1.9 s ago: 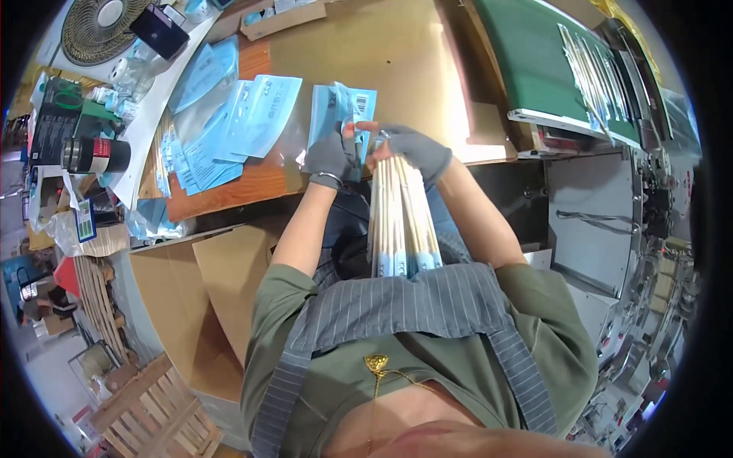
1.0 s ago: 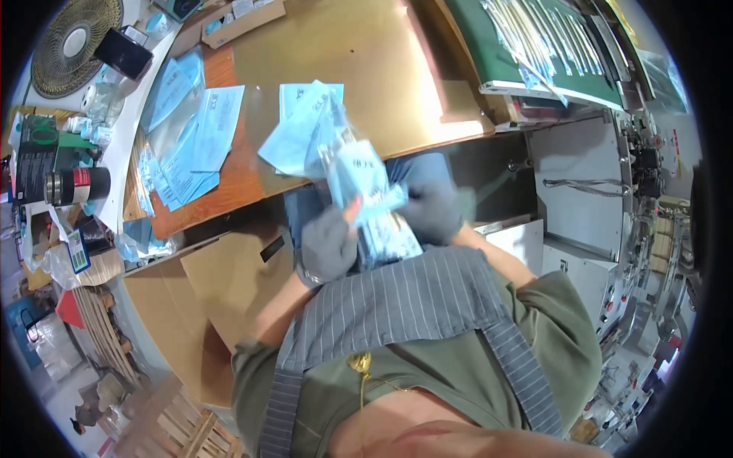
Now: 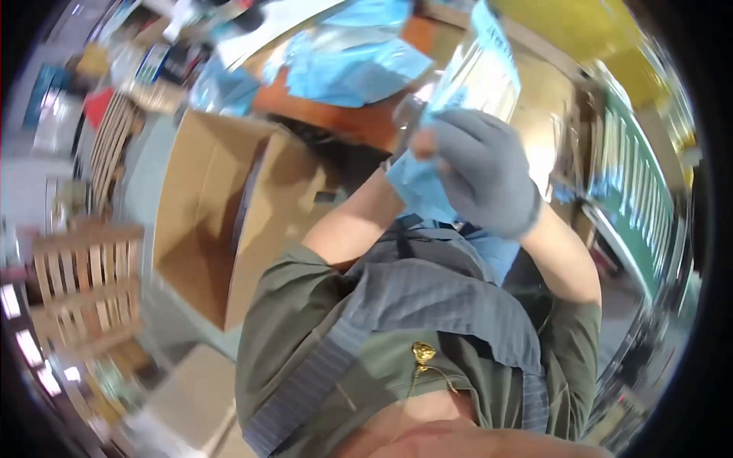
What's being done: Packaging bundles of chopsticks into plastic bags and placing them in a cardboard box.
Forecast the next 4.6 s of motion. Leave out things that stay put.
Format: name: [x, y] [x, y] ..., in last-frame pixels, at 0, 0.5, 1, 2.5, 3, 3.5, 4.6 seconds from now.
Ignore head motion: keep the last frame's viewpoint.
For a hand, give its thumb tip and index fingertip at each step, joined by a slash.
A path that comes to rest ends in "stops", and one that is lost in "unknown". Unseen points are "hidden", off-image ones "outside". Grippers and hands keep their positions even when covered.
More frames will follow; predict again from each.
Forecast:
bundle of wrapped chopsticks: [470, 97] [219, 188] hidden hidden hidden hidden hidden
blue and clear plastic bag: [458, 114] [214, 194] [247, 179] hidden hidden hidden hidden
bundle of wrapped chopsticks: hidden [516, 114] [516, 114] [569, 115] [525, 109] [528, 111] [539, 115]
left hand: [463, 116]/[472, 110] [202, 186]/[214, 182] [214, 120]/[215, 115] [515, 111]/[512, 103] [493, 88]/[480, 70] [491, 93]/[485, 75] [500, 100]/[490, 81]
right hand: [445, 163]/[426, 147] [468, 145]/[460, 107] [453, 186]/[447, 166] [515, 114]/[519, 113] [509, 195]/[535, 186] [503, 197]/[532, 188] [505, 202]/[534, 193]

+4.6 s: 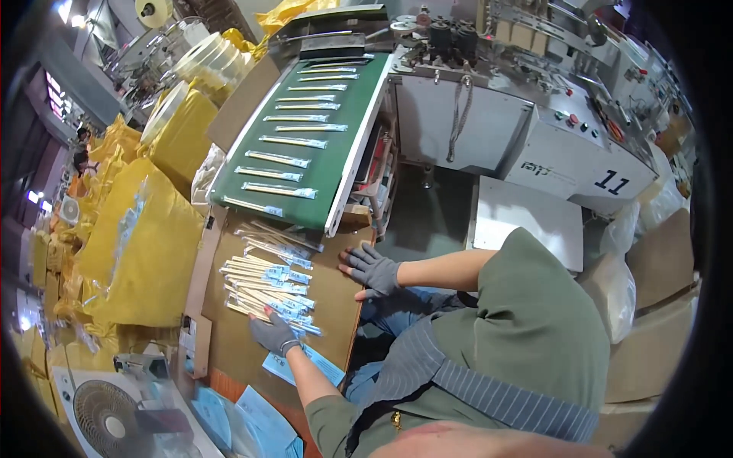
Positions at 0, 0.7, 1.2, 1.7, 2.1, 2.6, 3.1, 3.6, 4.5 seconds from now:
bundle of wrapped chopsticks: [266, 291] [268, 289] [267, 287] [264, 286] [260, 282] [266, 301] [246, 319] [340, 361] [368, 379]
left hand: [265, 309]/[250, 315] [266, 313]/[249, 318] [270, 319]/[251, 323] [276, 321]/[253, 323] [264, 304]/[257, 312] [248, 289]/[262, 289] [283, 313]/[252, 303] [348, 340]/[357, 316] [317, 374]/[315, 371]
right hand: [358, 299]/[342, 264] [358, 301]/[343, 267] [326, 115]/[324, 93] [317, 110]/[309, 103] [265, 243]/[258, 229] [257, 294]/[263, 288] [270, 319]/[233, 281] [325, 325]/[320, 332] [323, 370]/[319, 375]

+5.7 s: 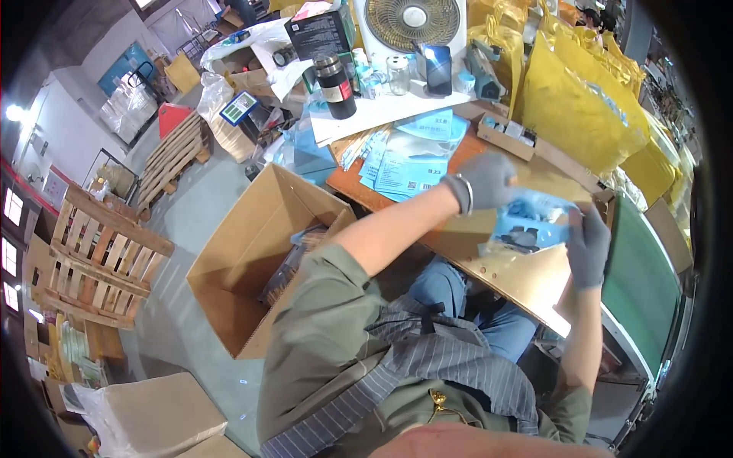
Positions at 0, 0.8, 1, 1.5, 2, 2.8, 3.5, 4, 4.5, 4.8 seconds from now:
bundle of wrapped chopsticks: [529, 229] [492, 204] [355, 175] [259, 283] hidden hidden hidden hidden hidden hidden
blue and clear plastic bag: [529, 223] [479, 209] [342, 199] [259, 286] hidden hidden hidden [310, 242] stops
bundle of wrapped chopsticks: hidden hidden hidden hidden hidden hidden hidden [580, 248] [570, 256] [538, 214]
left hand: [518, 192]/[507, 187] [466, 219]/[481, 208] [326, 173]/[351, 174] [261, 302]/[260, 301] [348, 201]/[347, 191] [417, 182]/[406, 174] [417, 195]/[419, 187] [483, 224]/[475, 201] [503, 237]/[496, 215] [508, 223]/[506, 203]
right hand: [575, 212]/[575, 213] [456, 256]/[449, 238] [448, 249]/[439, 213] [467, 233]/[466, 209] [485, 267]/[498, 249] [472, 288]/[493, 263] [478, 288]/[497, 262] [482, 283]/[503, 259] [576, 252]/[584, 263] [531, 227]/[544, 232]

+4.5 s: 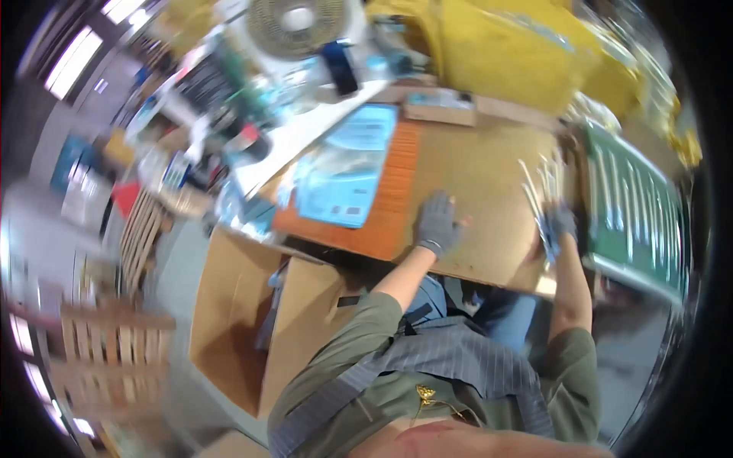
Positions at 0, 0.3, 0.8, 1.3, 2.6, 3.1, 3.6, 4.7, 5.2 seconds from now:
bundle of wrapped chopsticks: [544, 206] [492, 185] [480, 188] [474, 192] [479, 190] [474, 182] [489, 192] [493, 188] [501, 190]
left hand: [465, 217]/[449, 196] [465, 200]/[456, 180] [473, 204]/[456, 180] [485, 207]/[471, 181] [474, 210]/[463, 186] [453, 203]/[441, 176] [461, 205]/[456, 178] [460, 193]/[447, 176] [463, 203]/[453, 180]
right hand: [550, 197]/[563, 203] [490, 196]/[508, 192] [506, 254]/[522, 235] [508, 252]/[526, 231] [503, 257]/[524, 234] [494, 256]/[516, 234] [487, 253]/[511, 233] [490, 255]/[513, 236] [617, 224]/[633, 212]

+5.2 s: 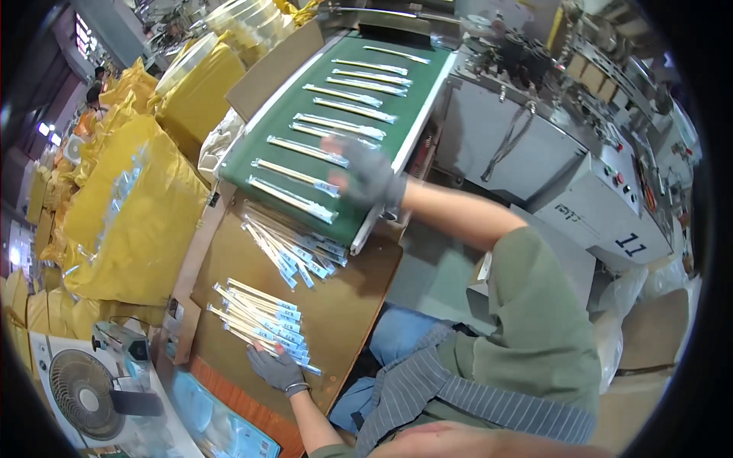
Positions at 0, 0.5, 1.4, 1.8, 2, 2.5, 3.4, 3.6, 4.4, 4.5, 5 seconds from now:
bundle of wrapped chopsticks: [263, 321] [267, 324] [271, 318] [200, 348] [247, 363] [353, 400] [354, 412] [364, 403] [378, 377] [374, 382] [318, 426]
blue and clear plastic bag: hidden hidden hidden hidden hidden [220, 449] [247, 430] [256, 421] [262, 403] [266, 409] outside
left hand: [273, 347]/[251, 344] [286, 347]/[258, 343] [237, 311]/[252, 303] [239, 361]/[208, 349] [274, 367]/[238, 351] [343, 411]/[337, 390] [276, 391]/[274, 396] [301, 359]/[298, 366] [330, 387]/[322, 381] [339, 400]/[331, 395] [270, 432]/[266, 427]
right hand: [336, 180]/[329, 149] [370, 89]/[384, 76] [243, 320]/[254, 300] [222, 365]/[200, 325] [263, 387]/[215, 340] [303, 407]/[308, 409] [300, 401]/[306, 402] [309, 391]/[308, 392] [324, 367]/[326, 372] [331, 365]/[329, 376] [301, 386]/[296, 381]

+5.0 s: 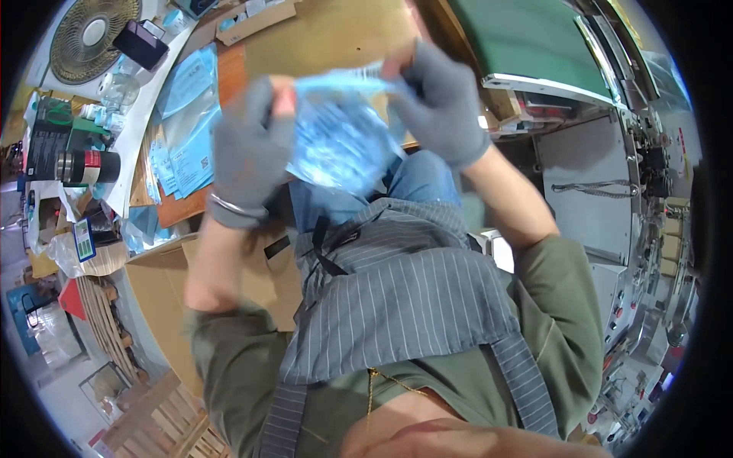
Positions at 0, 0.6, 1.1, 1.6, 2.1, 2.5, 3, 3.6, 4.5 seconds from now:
bundle of wrapped chopsticks: [341, 143] [306, 130] [183, 329] hidden hidden hidden hidden hidden hidden
blue and clear plastic bag: [341, 132] [253, 181] [171, 340] hidden hidden hidden hidden hidden hidden
left hand: [292, 99]/[291, 95] [265, 124]/[315, 116] [170, 332]/[175, 319] [159, 273]/[162, 266] [311, 85]/[285, 75] [305, 87]/[279, 78] stops
right hand: [385, 88]/[390, 79] [295, 191]/[281, 187] [281, 166]/[249, 144] [329, 151]/[322, 134] [368, 139]/[371, 116] stops

